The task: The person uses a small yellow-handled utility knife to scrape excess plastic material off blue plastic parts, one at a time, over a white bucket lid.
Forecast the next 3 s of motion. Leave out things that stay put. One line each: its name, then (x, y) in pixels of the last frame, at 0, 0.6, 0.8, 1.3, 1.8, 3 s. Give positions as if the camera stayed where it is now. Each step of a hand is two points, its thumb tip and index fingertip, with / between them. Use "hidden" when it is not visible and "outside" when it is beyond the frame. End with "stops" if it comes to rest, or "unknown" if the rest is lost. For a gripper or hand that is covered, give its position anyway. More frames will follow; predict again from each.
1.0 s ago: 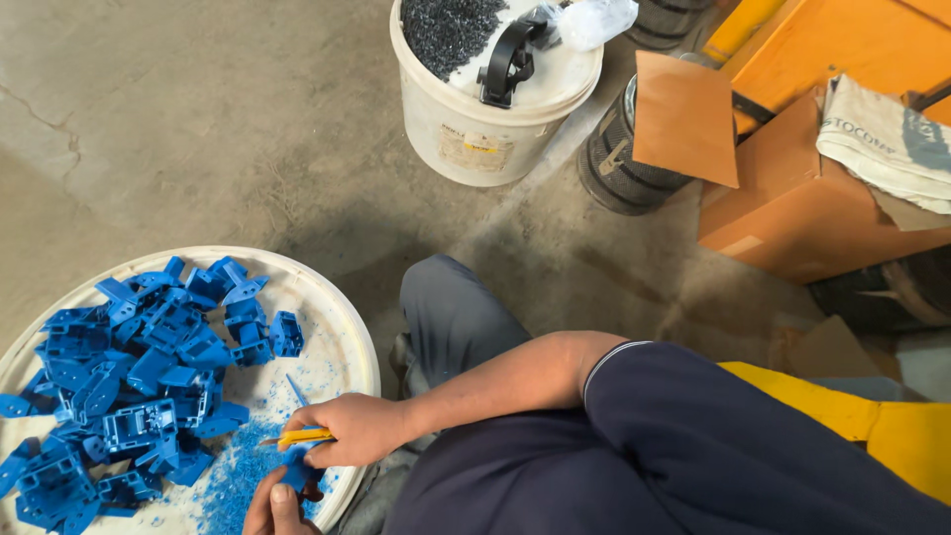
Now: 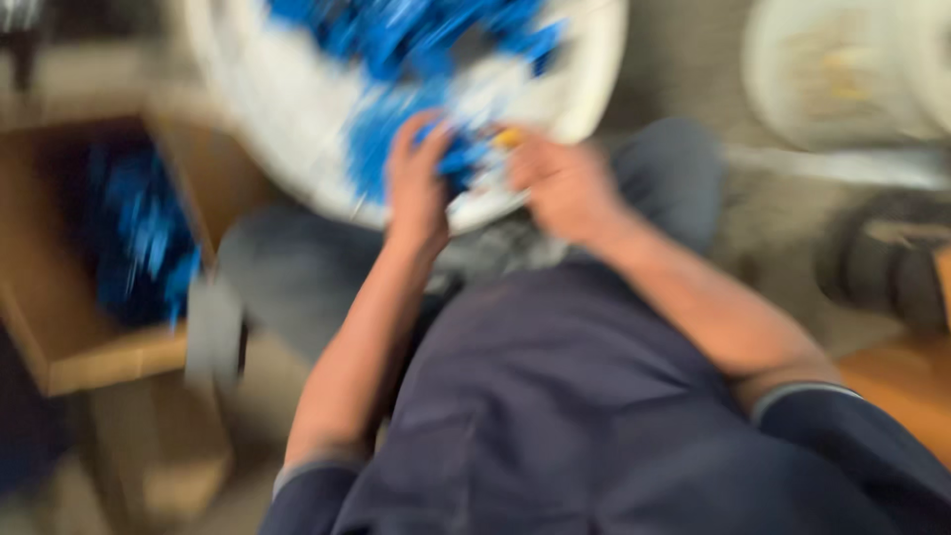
yellow-handled utility knife: (508, 138) (436, 238) (434, 239) (443, 241) stops
blue plastic part: (459, 155) (410, 248) (409, 247) (415, 247) (413, 242) (395, 257)
left hand: (436, 135)/(435, 119) (393, 220)/(399, 215) (395, 222)/(400, 218) (401, 222)/(405, 219) (386, 218)/(402, 219) (354, 246)/(358, 231)
right hand: (517, 172)/(501, 148) (413, 264)/(426, 237) (408, 267)/(434, 240) (410, 265)/(441, 242) (411, 264)/(447, 240) (412, 236)/(414, 234)

